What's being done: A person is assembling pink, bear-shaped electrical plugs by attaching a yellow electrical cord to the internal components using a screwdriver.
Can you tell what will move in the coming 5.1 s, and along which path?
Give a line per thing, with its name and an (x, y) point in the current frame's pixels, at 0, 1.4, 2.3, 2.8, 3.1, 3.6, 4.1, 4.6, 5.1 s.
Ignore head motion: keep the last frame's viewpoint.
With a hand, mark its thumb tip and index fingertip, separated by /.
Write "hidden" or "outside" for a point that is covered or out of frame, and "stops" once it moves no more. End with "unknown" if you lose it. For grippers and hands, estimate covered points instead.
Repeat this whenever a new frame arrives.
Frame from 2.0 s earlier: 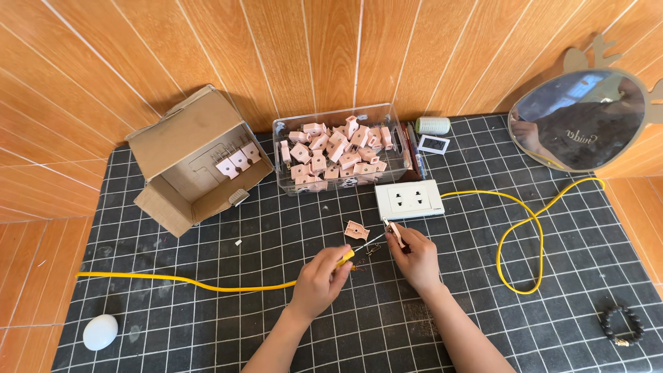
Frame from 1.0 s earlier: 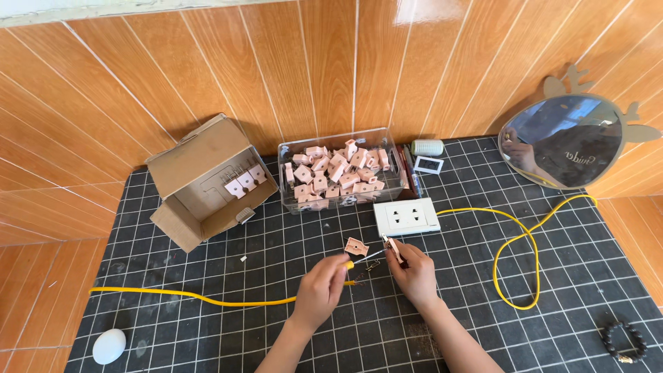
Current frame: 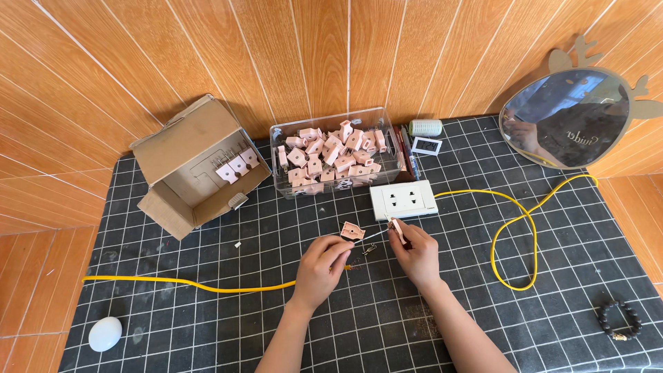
yellow-handled screwdriver: (352, 243) (322, 232) (350, 292) (338, 290) stops
pink plug body with prongs: (398, 231) (393, 236) (393, 247) (378, 248) (372, 252) (371, 255) (371, 258) (370, 263) (371, 269)
small metal plug prong: (371, 249) hidden (371, 261) (362, 253) (363, 250) (362, 252) (363, 253) (362, 256) (363, 262)
left hand: (347, 249)/(354, 245) (324, 238)/(320, 230) (360, 260)/(368, 255) (351, 254)/(358, 250) (354, 257)/(361, 254) stops
right hand: (392, 231)/(393, 223) (392, 235)/(377, 236) (398, 242)/(382, 248) (378, 244)/(371, 255) (373, 247)/(368, 262) (368, 254)/(369, 266) (365, 257)/(368, 268) (363, 264)/(362, 270) (365, 272)/(359, 274)

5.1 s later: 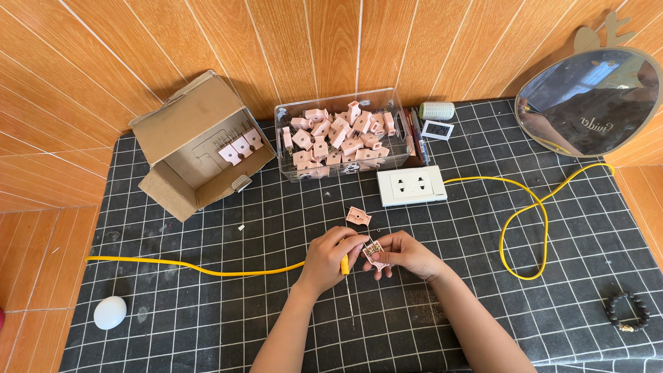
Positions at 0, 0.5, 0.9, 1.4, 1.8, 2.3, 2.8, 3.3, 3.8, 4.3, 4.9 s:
yellow-handled screwdriver: (346, 275) (330, 264) (310, 209) (354, 234) stops
pink plug body with prongs: (375, 254) (381, 244) (396, 218) stops
small metal plug prong: (367, 247) (372, 235) (392, 207) (398, 204) (397, 204) hidden hidden hidden hidden hidden hidden
left hand: (357, 242)/(366, 240) (351, 239)/(355, 232) (315, 218)/(314, 208) (352, 240)/(354, 227) (353, 241)/(355, 230) (352, 238)/(352, 233) (351, 235)/(352, 232) (351, 237)/(359, 234) (350, 236)/(353, 227) (349, 236)/(349, 221) (355, 237)/(356, 225)
right hand: (369, 257)/(363, 259) (376, 246)/(367, 247) (393, 218)/(386, 212) (396, 215)/(393, 208) (393, 216)/(391, 207) (393, 219)/(396, 208) stops

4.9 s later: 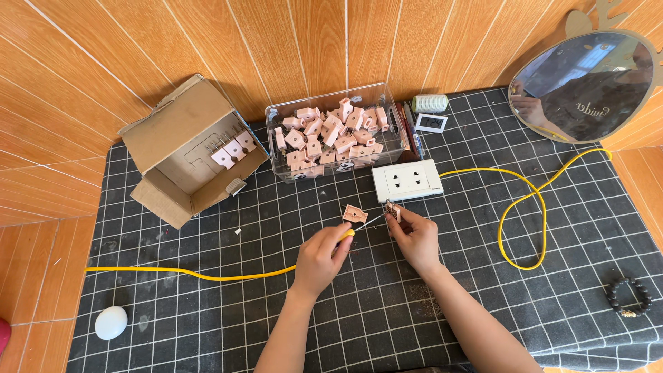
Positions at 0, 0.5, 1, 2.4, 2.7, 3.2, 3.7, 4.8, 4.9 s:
yellow-handled screwdriver: (351, 232) (349, 232) (349, 232) (308, 216) stops
pink plug body with prongs: (395, 212) (394, 214) (393, 215) (383, 223) (384, 223) (397, 217) (395, 220) (383, 226) (384, 227)
left hand: (351, 238)/(352, 226) (343, 234)/(346, 223) (345, 237)/(349, 226) (307, 221)/(308, 214) (306, 221)/(308, 215) (314, 220)/(315, 210) (362, 247)/(363, 240) (370, 255)/(363, 238) (373, 257)/(365, 239)
right hand: (389, 217)/(392, 206) (388, 219)/(391, 209) (389, 219)/(390, 210) (385, 220)/(368, 219) (385, 219)/(370, 219) (399, 210)/(380, 213) (398, 214)/(380, 217) (383, 221)/(369, 220) (384, 220)/(370, 220)

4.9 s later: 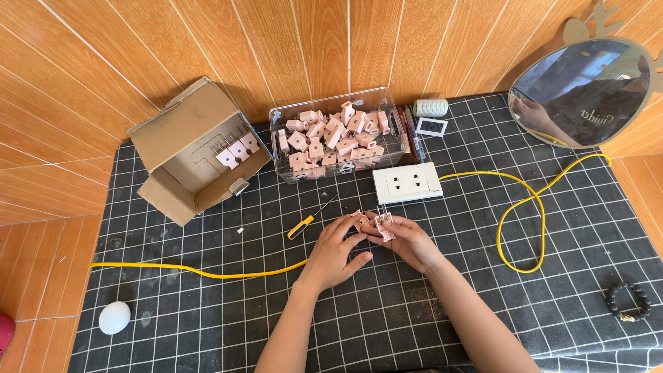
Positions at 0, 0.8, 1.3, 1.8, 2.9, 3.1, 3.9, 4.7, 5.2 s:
pink plug body with prongs: (384, 227) (391, 221) (398, 219) (399, 221) (396, 230) (396, 230) (396, 231) (388, 231) (386, 230)
left hand: (373, 256)/(366, 239) (373, 252)/(370, 223) (354, 233)/(363, 220) (359, 236)/(359, 223) (357, 233)/(351, 222) (347, 229)/(345, 218) (354, 232)/(347, 223) (360, 241)/(353, 245) (364, 241)/(358, 243)
right hand: (385, 221)/(371, 220) (391, 214)/(377, 214) (401, 211)/(386, 213) (403, 213)/(386, 216) (400, 221)/(384, 227) (399, 221)/(383, 227) (402, 224)/(386, 226) (390, 223)/(374, 225) (387, 225)/(373, 225)

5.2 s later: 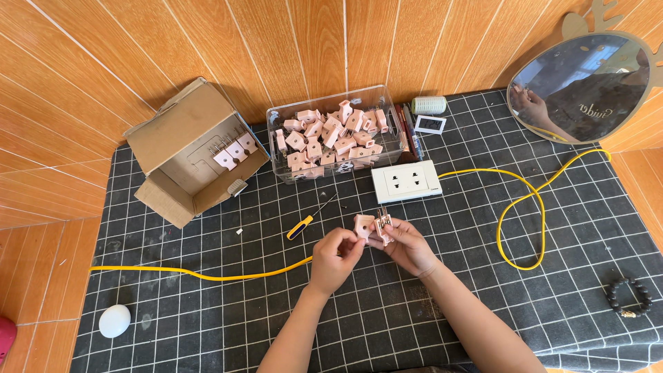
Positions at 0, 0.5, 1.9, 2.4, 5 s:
pink plug cover half: (364, 227) (366, 230) (357, 229) (368, 234) (387, 216)
left hand: (363, 240)/(356, 243) (365, 244)/(362, 224) (364, 243)/(358, 227) (372, 248)/(368, 233) (387, 316)/(353, 341)

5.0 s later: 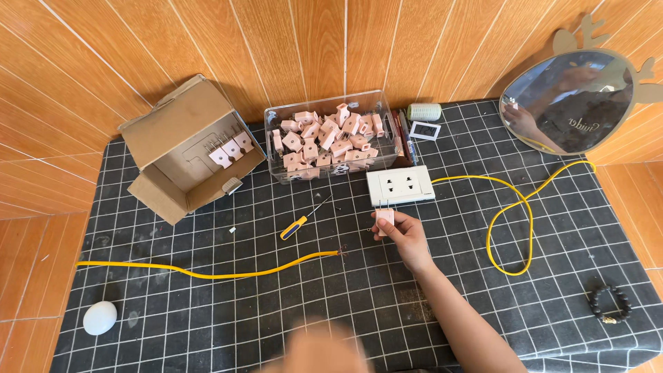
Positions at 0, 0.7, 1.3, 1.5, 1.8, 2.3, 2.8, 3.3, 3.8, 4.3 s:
pink plug body with prongs: (385, 222) (383, 219) (373, 221) (371, 223) (364, 223) (333, 216) (353, 227) (368, 239) (365, 237) (364, 229)
pink plug cover half: (384, 219) (382, 215) (372, 219) (370, 220) (364, 220) (332, 218) (352, 229) (371, 240) (368, 238) (367, 230)
left hand: (383, 317)/(349, 342) (338, 212)/(338, 204) (370, 227)/(370, 225) (371, 228)/(369, 221) (364, 230)/(350, 199) (337, 219)/(317, 196) (355, 233)/(349, 209) (369, 244)/(368, 224) (367, 241)/(366, 221) (367, 239)/(362, 219)
right hand: (379, 220)/(375, 222) (375, 220)/(375, 212) (363, 233)/(365, 215) (362, 235)/(363, 213) (363, 243)/(370, 202) (373, 234)/(372, 228) (373, 225)/(371, 229) (368, 231)/(366, 237) (371, 231)/(365, 233) (364, 241)/(360, 232)

